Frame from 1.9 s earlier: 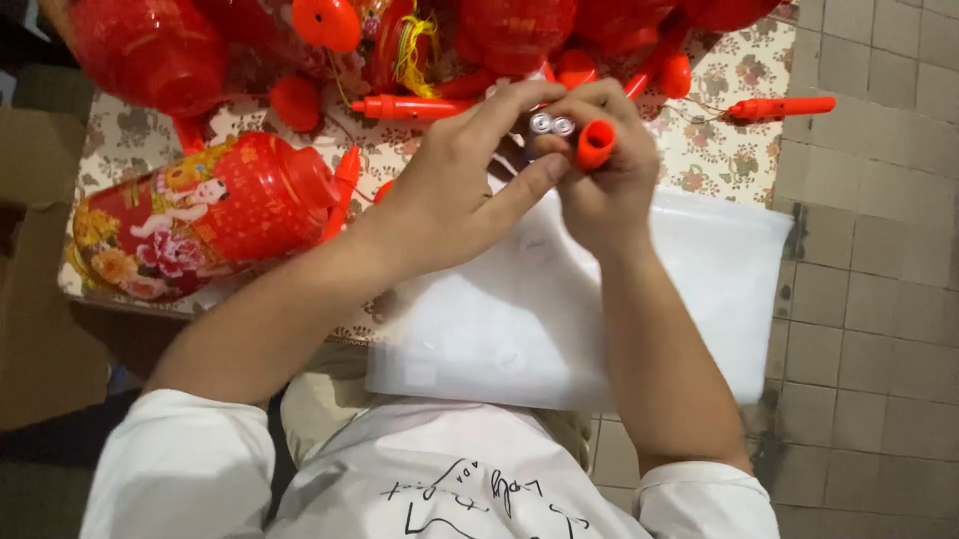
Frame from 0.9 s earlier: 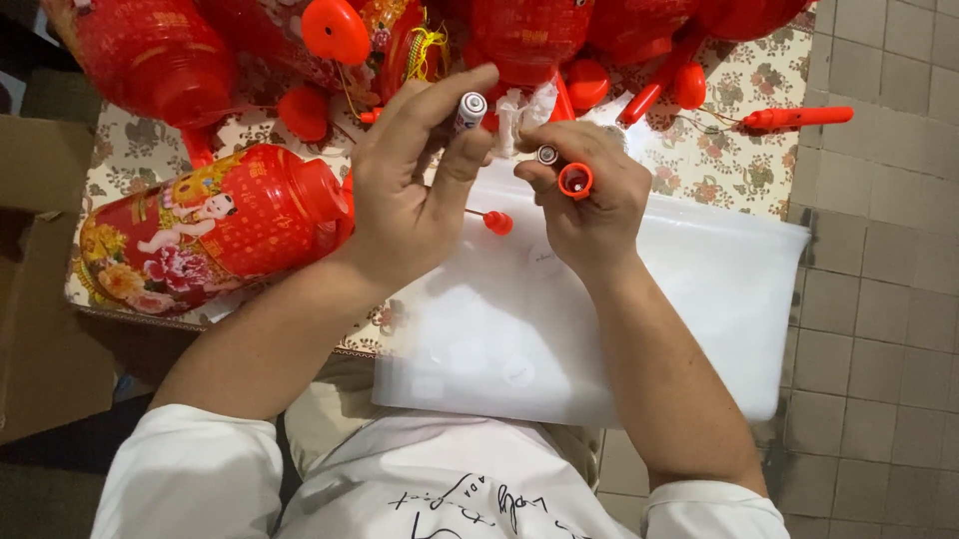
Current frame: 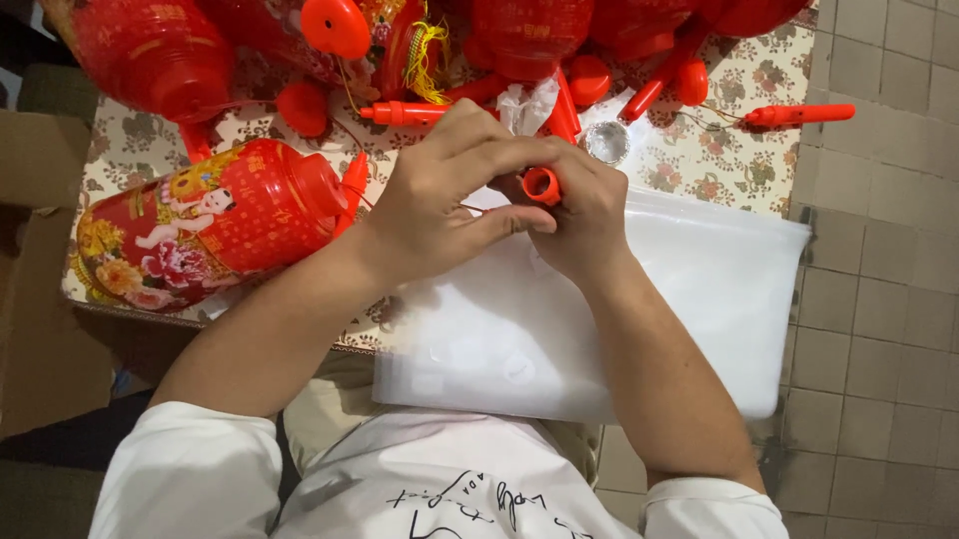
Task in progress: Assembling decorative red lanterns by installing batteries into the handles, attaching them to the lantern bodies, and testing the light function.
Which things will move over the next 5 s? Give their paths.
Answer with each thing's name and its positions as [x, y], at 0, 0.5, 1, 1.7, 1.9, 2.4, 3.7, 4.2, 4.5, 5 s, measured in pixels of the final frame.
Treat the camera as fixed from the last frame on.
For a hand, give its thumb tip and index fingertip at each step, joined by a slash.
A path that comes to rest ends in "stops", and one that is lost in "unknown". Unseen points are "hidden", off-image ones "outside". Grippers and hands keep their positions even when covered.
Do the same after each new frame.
red tubular lantern handle: [539, 186] [446, 138] [505, 170] [519, 179] [517, 162] [566, 137] [545, 152] [551, 155] [553, 159] [543, 164]
blue and white AA battery: [544, 138] [541, 131] [620, 145] [561, 163] [524, 146] [567, 106] hidden hidden hidden hidden
left hand: [552, 221]/[554, 146] [439, 147]/[434, 98] [539, 180]/[542, 140] [558, 197]/[555, 153] [530, 177]/[533, 133] [496, 146]/[509, 92] [507, 140]/[519, 112] [514, 142]/[518, 121] stops
right hand: [502, 172]/[522, 175] [531, 142]/[541, 106] [606, 148]/[620, 132] [550, 191]/[559, 109] [589, 157]/[572, 108] [566, 156]/[537, 140] [529, 155]/[524, 131] [541, 167]/[540, 136] [537, 175]/[550, 152] [508, 183]/[536, 148]

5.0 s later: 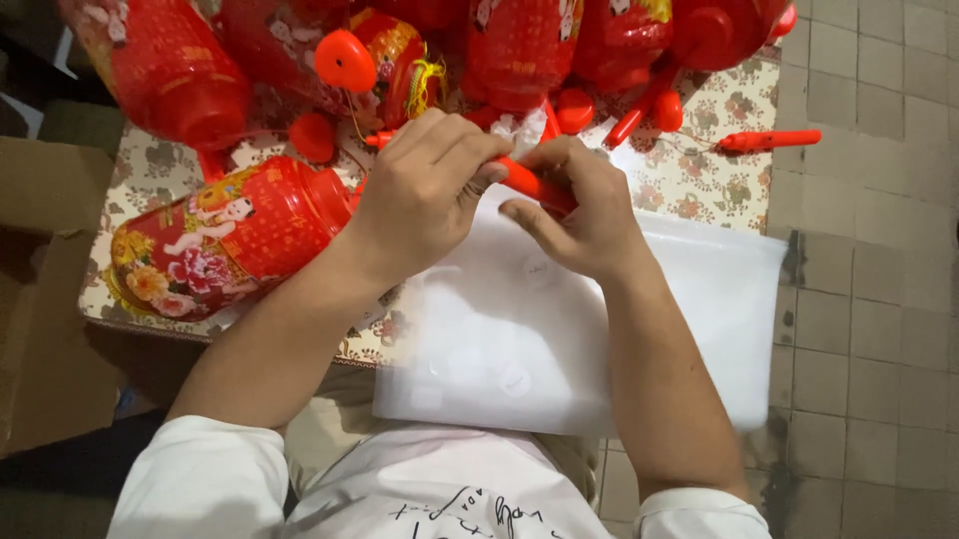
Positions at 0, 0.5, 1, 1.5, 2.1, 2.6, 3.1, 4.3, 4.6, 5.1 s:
left hand: [505, 165]/[504, 148] [519, 172]/[516, 153] [524, 230]/[492, 264] [497, 181]/[503, 158] [498, 184]/[517, 156] [495, 176]/[511, 150] [493, 176]/[512, 153] [491, 172]/[509, 151] [492, 175]/[513, 156] [512, 207]/[532, 148]
right hand: [501, 203]/[526, 172] [522, 190]/[513, 175] [526, 185]/[528, 164] [510, 200]/[526, 170] [518, 198]/[517, 179] [511, 197]/[530, 165] [516, 196]/[519, 171] [522, 194]/[520, 180] [537, 182]/[513, 198] [569, 180]/[536, 210]

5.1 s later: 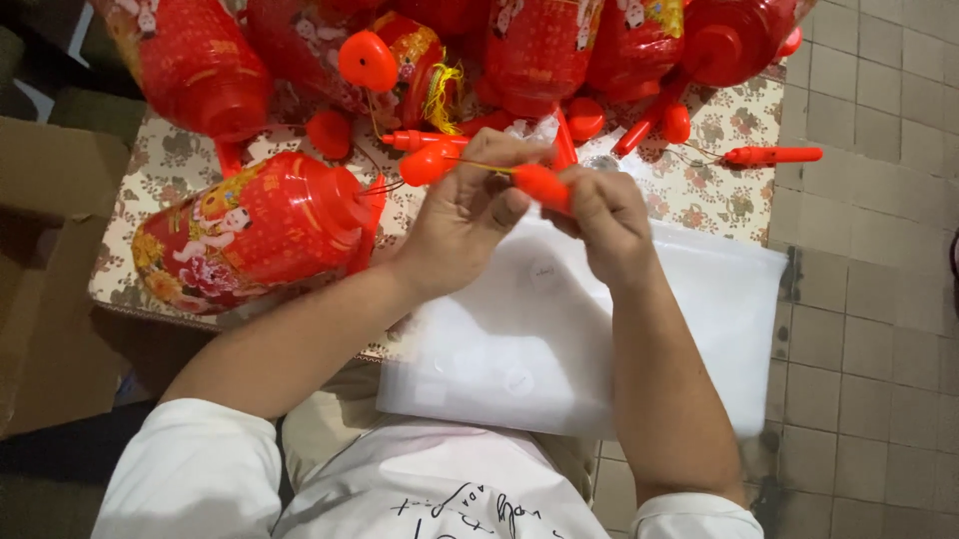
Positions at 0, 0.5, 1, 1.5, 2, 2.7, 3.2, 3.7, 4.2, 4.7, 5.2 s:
red lantern with child and flower print: [252, 232] [341, 245] [370, 231] [376, 233] [402, 220] [406, 217] [407, 216] [432, 194] [446, 177] stops
red tubular lantern handle: [551, 192] [603, 184] [623, 167] [629, 142] [605, 144] [603, 151] [610, 151] [640, 147] [641, 145] [604, 166] [613, 165]
left hand: [528, 206]/[548, 150] [520, 402]/[524, 359] [418, 301]/[438, 145] [402, 290]/[412, 126] [376, 198]/[472, 89] [389, 206]/[473, 101] [390, 207]/[470, 96] [389, 213]/[466, 58] [406, 211]/[454, 54] [409, 205]/[437, 38] [407, 205]/[425, 37]
right hand: [581, 183]/[547, 211] [635, 173]/[584, 201] [645, 162]/[617, 195] [623, 157]/[596, 142] [597, 165]/[571, 129] [599, 173]/[577, 183] [608, 171]/[583, 193] [635, 156]/[609, 161] [638, 158]/[610, 153] [603, 176]/[579, 201] [610, 173]/[583, 199]

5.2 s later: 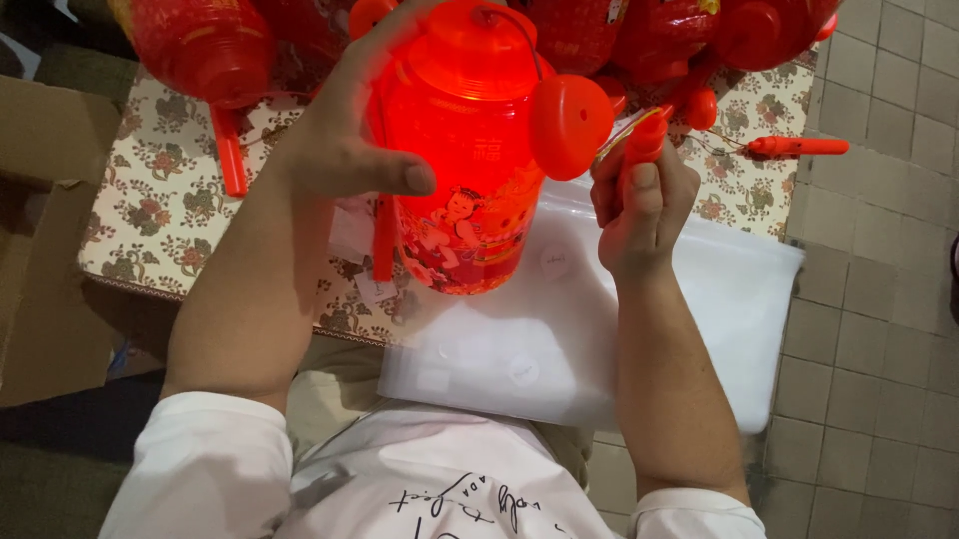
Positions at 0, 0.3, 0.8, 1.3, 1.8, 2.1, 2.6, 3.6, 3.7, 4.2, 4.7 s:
left hand: [421, 185]/outside [424, 182]/outside [421, 183]/outside [423, 184]/outside [425, 183]/outside [426, 180]/[431, 3] [424, 182]/[431, 0] [424, 180]/[431, 2] [421, 181]/[426, 7] [427, 181]/[435, 6] [423, 183]/[473, 25]

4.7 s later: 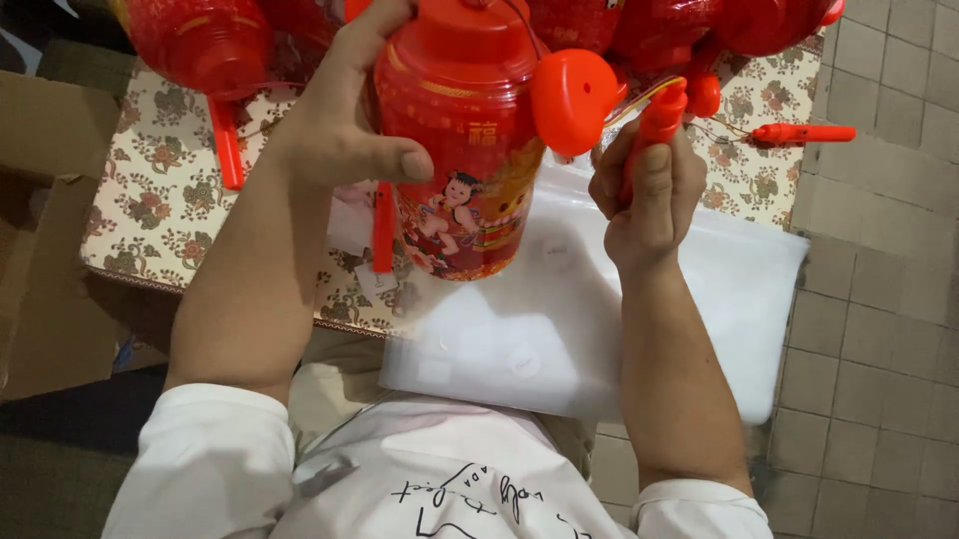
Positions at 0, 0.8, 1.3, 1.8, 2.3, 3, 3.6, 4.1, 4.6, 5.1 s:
red tubular lantern handle: [655, 132] [666, 130] [663, 137] [677, 131] stops
left hand: [420, 171]/[469, 8] [420, 170]/outside [417, 172]/outside [426, 198]/outside [425, 193]/outside [425, 193]/outside [427, 195]/outside [424, 193]/outside [426, 193]/outside [429, 190]/outside
right hand: [654, 146]/[623, 174] [673, 148]/[627, 174] [671, 149]/[627, 164] [690, 136]/[639, 160] [696, 138]/[640, 144] [696, 139]/[643, 143] [695, 138]/[639, 149] stops

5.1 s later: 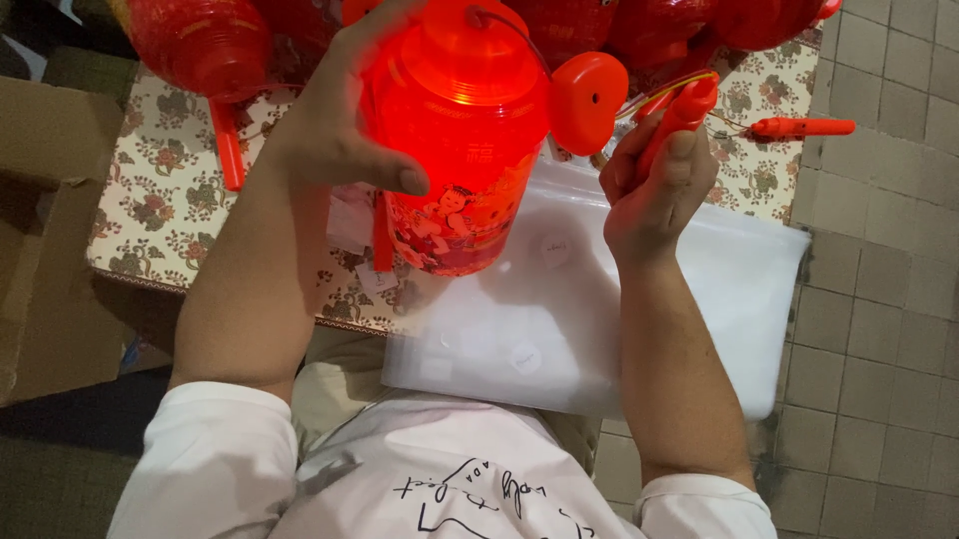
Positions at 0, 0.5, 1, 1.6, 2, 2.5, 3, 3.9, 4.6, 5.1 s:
red lantern with child and flower print: [458, 135] [455, 135] [325, 163] [315, 181] stops
red tubular lantern handle: [676, 126] [676, 127] [639, 131] [575, 123] [574, 125] [569, 154] [603, 149] [606, 148] [593, 129] [588, 130]
left hand: [426, 188]/outside [419, 191]/[470, 10] [353, 223]/[353, 85] [370, 237]/[383, 117] [455, 223]/[469, 107] [538, 135]/[562, 122] [565, 152]/[554, 119] [548, 149]/[552, 125] [521, 108]/[533, 93] [536, 123]/[538, 100]
right hand: [686, 132]/[633, 145] [673, 136]/[639, 148] [642, 137]/[609, 131] [578, 142]/[568, 121] [576, 145]/[562, 120] [574, 150]/[575, 119] [628, 110]/[623, 154] [629, 115]/[636, 135] [634, 136]/[612, 143] [667, 117]/[620, 160]

